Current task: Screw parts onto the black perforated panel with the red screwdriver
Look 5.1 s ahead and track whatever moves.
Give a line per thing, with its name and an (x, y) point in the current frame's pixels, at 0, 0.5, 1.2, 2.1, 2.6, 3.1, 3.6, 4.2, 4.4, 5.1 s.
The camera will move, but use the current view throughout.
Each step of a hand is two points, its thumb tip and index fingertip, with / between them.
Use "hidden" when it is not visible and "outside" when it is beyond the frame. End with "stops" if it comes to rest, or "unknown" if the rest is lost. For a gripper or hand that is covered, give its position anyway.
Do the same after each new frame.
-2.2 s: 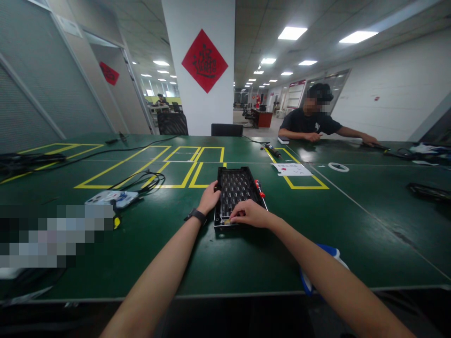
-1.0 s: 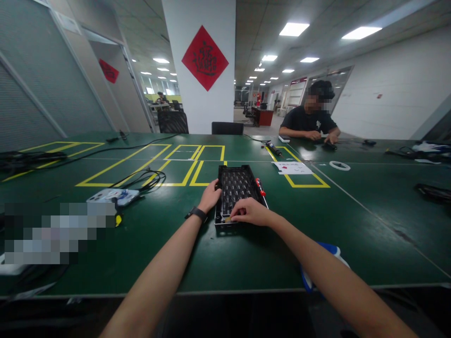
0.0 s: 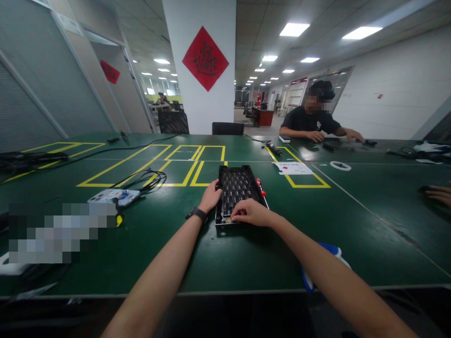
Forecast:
right hand: (235, 220)/(232, 219) (235, 221)/(232, 219) (235, 220)/(232, 219) (234, 221)/(232, 219) (235, 221)/(232, 219) (233, 202)/(233, 202) (229, 208)/(230, 208) (226, 216)/(227, 217) (226, 216)/(227, 217) (262, 188)/(266, 191)

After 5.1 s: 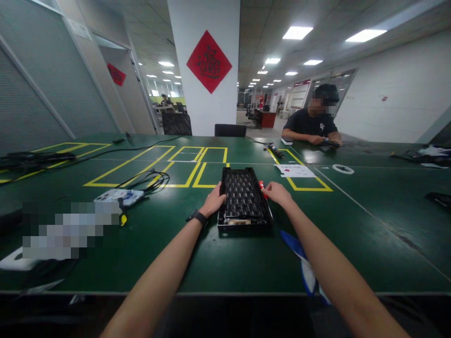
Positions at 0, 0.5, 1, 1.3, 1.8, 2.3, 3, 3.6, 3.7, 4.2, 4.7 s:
red and black screwdriver: (265, 192) (272, 192) (255, 180) (253, 180) (252, 179) (246, 177) stops
left hand: (224, 197)/(223, 183) (221, 196)/(224, 185) (233, 201)/(235, 199) (238, 208)/(236, 208) (237, 207)/(236, 208) (237, 207)/(235, 210) (236, 206)/(234, 209) (238, 208)/(234, 209) (237, 207)/(236, 209) (238, 209)/(233, 208) (239, 210)/(235, 208)
right hand: (264, 191)/(268, 193) (268, 185)/(270, 191) (250, 183)/(247, 185) (248, 185)/(245, 185) (247, 187)/(241, 186) stops

